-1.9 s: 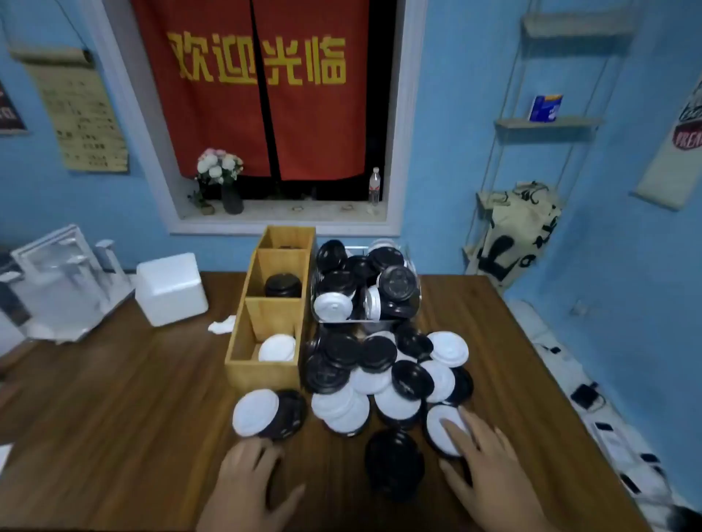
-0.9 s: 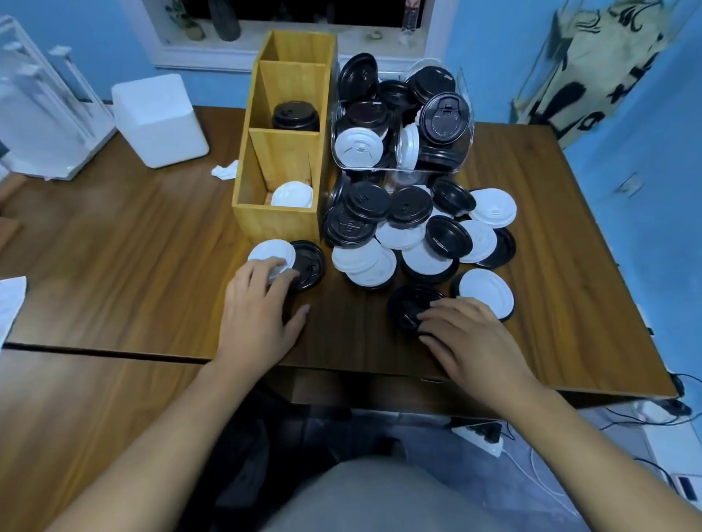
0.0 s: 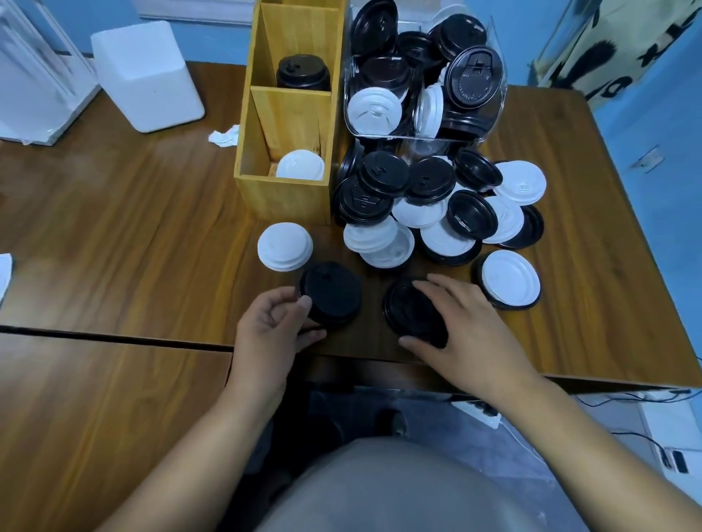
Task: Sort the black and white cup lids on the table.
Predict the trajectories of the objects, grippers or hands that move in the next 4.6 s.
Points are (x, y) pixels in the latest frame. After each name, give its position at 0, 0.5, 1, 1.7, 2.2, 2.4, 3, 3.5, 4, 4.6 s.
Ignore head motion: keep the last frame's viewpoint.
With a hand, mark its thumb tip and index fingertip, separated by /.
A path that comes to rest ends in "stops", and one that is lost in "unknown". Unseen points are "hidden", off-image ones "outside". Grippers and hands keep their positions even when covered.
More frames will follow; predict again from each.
black cup lid: (330, 293) (341, 305) (348, 306) (332, 314) hidden hidden hidden hidden hidden hidden
black cup lid: (415, 310) (411, 309) (411, 307) (355, 308) (287, 313) (232, 297) (276, 277) (276, 278) (273, 271) (273, 271)
white cup lid: (285, 246) (285, 246) (285, 246) (285, 246) (285, 246) (273, 247) (332, 288) (332, 288) (347, 290) (354, 301)
white cup lid: (391, 248) (391, 248) (391, 248) (391, 248) (391, 248) (391, 248) (391, 248) (391, 255) (464, 305) (444, 317)
left hand: (304, 299)/(302, 292) (340, 345)/(324, 271) (346, 339)/(326, 263) (348, 346)/(335, 278) (295, 345)/(275, 282) (246, 327)/(216, 267) (286, 304)/(256, 241) (288, 308)/(264, 248) (351, 329)/(343, 288) (355, 337)/(349, 277)
right hand: (404, 340)/(419, 286) (403, 340)/(410, 286) (398, 336)/(406, 283) (350, 339)/(345, 296) (318, 276)/(306, 252) (294, 268)/(279, 244) (379, 259)/(395, 235) (384, 273)/(393, 271) (490, 284)/(476, 291) (456, 348)/(425, 305)

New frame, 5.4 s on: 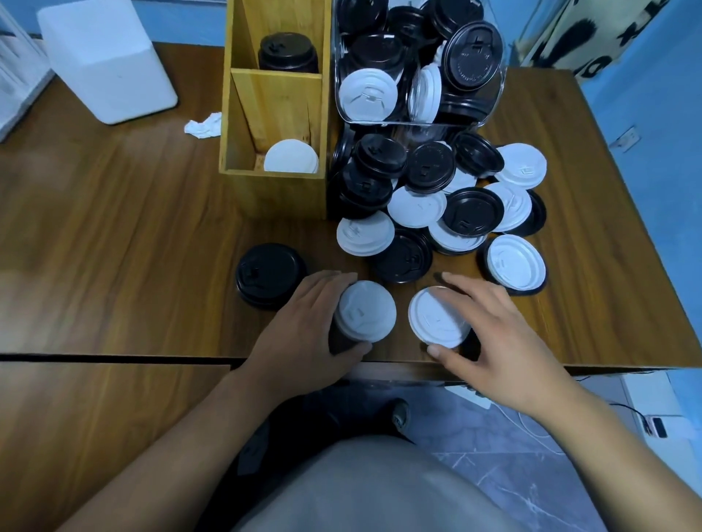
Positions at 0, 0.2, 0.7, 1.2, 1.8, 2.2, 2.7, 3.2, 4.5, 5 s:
white cup lid: (365, 310) (367, 313) hidden hidden hidden (450, 330) hidden hidden hidden hidden
white cup lid: (439, 316) (433, 321) (375, 316) (373, 314) (427, 319) (427, 318) (417, 319) (413, 316) hidden hidden
white cup lid: (516, 262) (516, 262) (516, 262) (516, 262) (529, 248) (493, 333) (481, 331) (473, 318) (375, 315) (376, 311)
white cup lid: (365, 234) (365, 234) (365, 234) (365, 234) (365, 234) (365, 234) (365, 234) (365, 234) (362, 235) (462, 300)
left hand: (369, 345)/(353, 278) (368, 344)/(357, 280) (356, 351)/(358, 273) (375, 343)/(359, 281) (425, 351)/(416, 284) (421, 351)/(416, 288) (402, 346)/(404, 286) (415, 350)/(404, 284) (377, 346)/(364, 288) (377, 344)/(365, 286)
right hand: (429, 349)/(434, 292) (428, 350)/(433, 295) (370, 344)/(367, 300) (384, 330)/(382, 292) (538, 253)/(537, 263) (508, 292)/(499, 305) (478, 361)/(481, 315) (468, 353)/(469, 296) (347, 255)/(381, 226) (443, 325)/(485, 291)

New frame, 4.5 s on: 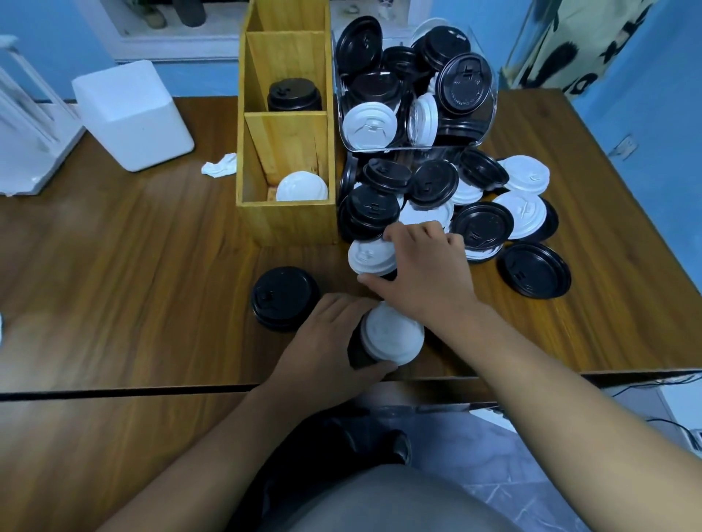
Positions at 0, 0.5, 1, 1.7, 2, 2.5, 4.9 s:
black cup lid: (284, 297) (284, 297) (284, 297) (284, 297) (284, 297) (284, 297) (424, 306)
white cup lid: (373, 256) (478, 311) (474, 330) (387, 332) (390, 329) (384, 320) (350, 287)
black cup lid: (420, 268) (420, 268) (420, 268) (420, 268) (420, 268) (450, 270) (495, 325)
left hand: (397, 363)/(380, 306) (397, 362)/(380, 305) (396, 368)/(380, 303) (404, 368)/(381, 303) (402, 362)/(379, 300) (395, 352)/(370, 290) (426, 348)/(425, 264)
right hand: (361, 276)/(391, 245) (462, 338)/(501, 301) (459, 358)/(468, 305) (387, 347)/(384, 311) (396, 330)/(393, 305) (467, 280)/(471, 286) (481, 346)/(493, 286)

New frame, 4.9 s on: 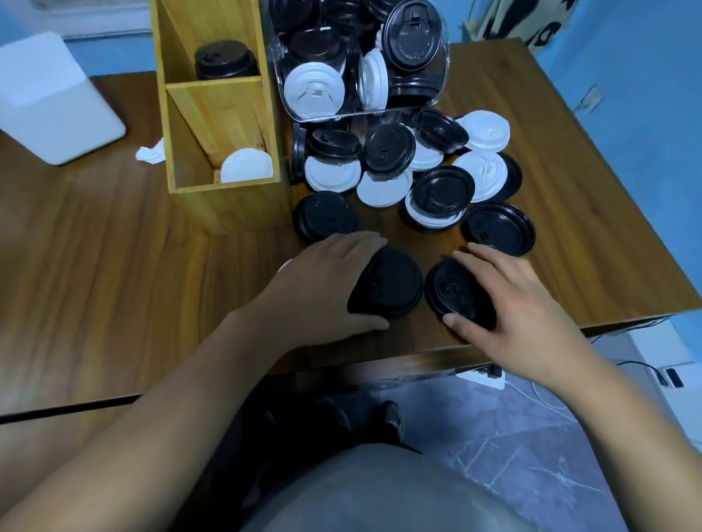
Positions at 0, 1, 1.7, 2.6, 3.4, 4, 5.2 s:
black cup lid: (460, 294) (379, 287) (373, 281) (352, 293) (328, 285) (323, 294) hidden
black cup lid: (328, 215) (328, 215) (327, 220) (431, 263) stops
black cup lid: (289, 220) (289, 220) (289, 220) (289, 220) (323, 219) (337, 239) (307, 291)
left hand: (391, 325)/(384, 237) (378, 320)/(372, 232) (336, 245)/(330, 181) (365, 321)/(347, 267) (335, 315)/(319, 255) (330, 314)/(309, 249) (328, 327)/(305, 239)
right hand: (447, 317)/(457, 254) (375, 317)/(372, 266) (371, 308)/(354, 256) (369, 238)/(348, 210) (371, 228)/(381, 240) (363, 267)/(346, 225) (347, 313)/(319, 276)

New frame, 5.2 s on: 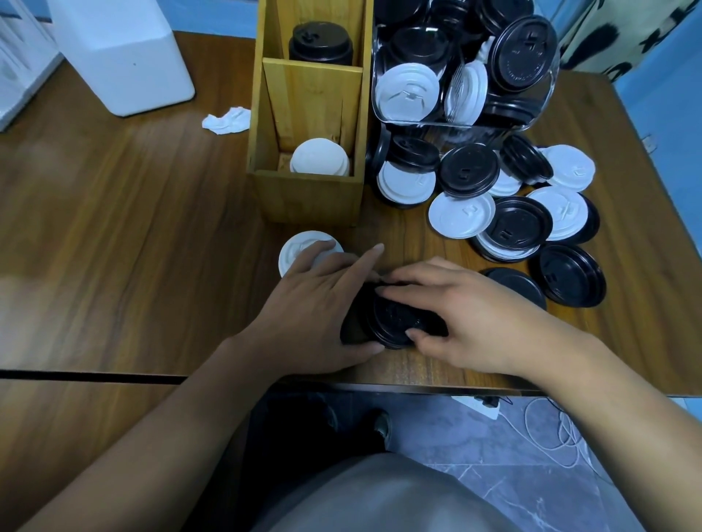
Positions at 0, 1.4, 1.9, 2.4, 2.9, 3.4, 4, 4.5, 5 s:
black cup lid: (518, 223) (515, 220) (486, 347) (483, 351) (475, 348) (484, 348) (399, 323) (395, 331) (405, 320)
black cup lid: (569, 274) (569, 274) (569, 274) (569, 274) (569, 274) (569, 274) (569, 274) (569, 274) (581, 281)
left hand: (381, 343)/(373, 246) (398, 344)/(387, 282) (395, 342)/(385, 283) (407, 355)/(378, 281) (404, 355)/(387, 285) (405, 359)/(390, 284) (408, 356)/(388, 278) (408, 361)/(392, 282) (405, 355)/(390, 289)
right hand: (406, 334)/(381, 289) (515, 239)/(521, 244) (523, 325)/(515, 346) (475, 375)/(501, 333) (450, 368)/(480, 333) (467, 377)/(487, 335) (393, 344)/(394, 278) (387, 347)/(388, 284) (580, 315)/(584, 308)

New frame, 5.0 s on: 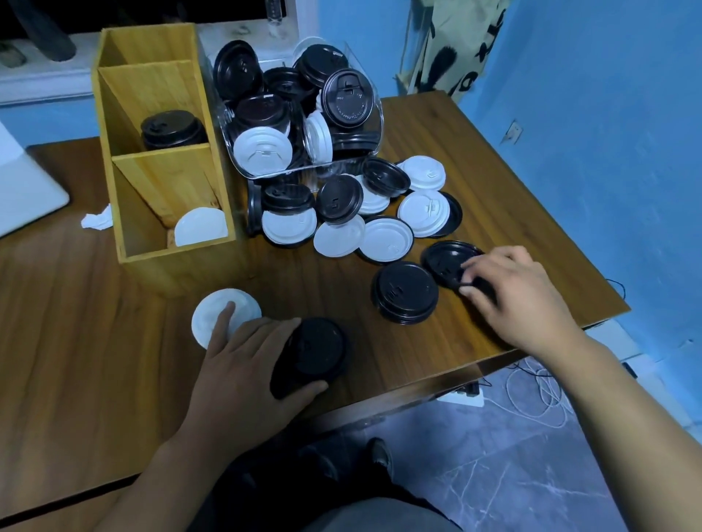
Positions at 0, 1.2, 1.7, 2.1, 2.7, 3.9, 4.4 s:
black cup lid: (405, 291) (405, 291) (405, 291) (405, 291) hidden (421, 303) hidden
black cup lid: (314, 349) (333, 318) (331, 317) (313, 308) stops
black cup lid: (455, 264) (467, 268) (417, 293) (466, 279) (421, 300) (476, 272) (430, 303)
left hand: (321, 382)/(295, 325) (349, 343)/(317, 294) (351, 344)/(321, 293) (417, 340)/(379, 280) (421, 340)/(389, 261) (418, 336)/(395, 262) (419, 339)/(396, 265)
right hand: (461, 294)/(463, 286) (451, 287)/(463, 245) (417, 314)/(391, 274) (460, 298)/(453, 256) (424, 324)/(398, 291) (468, 299)/(470, 250) (418, 339)/(410, 285)

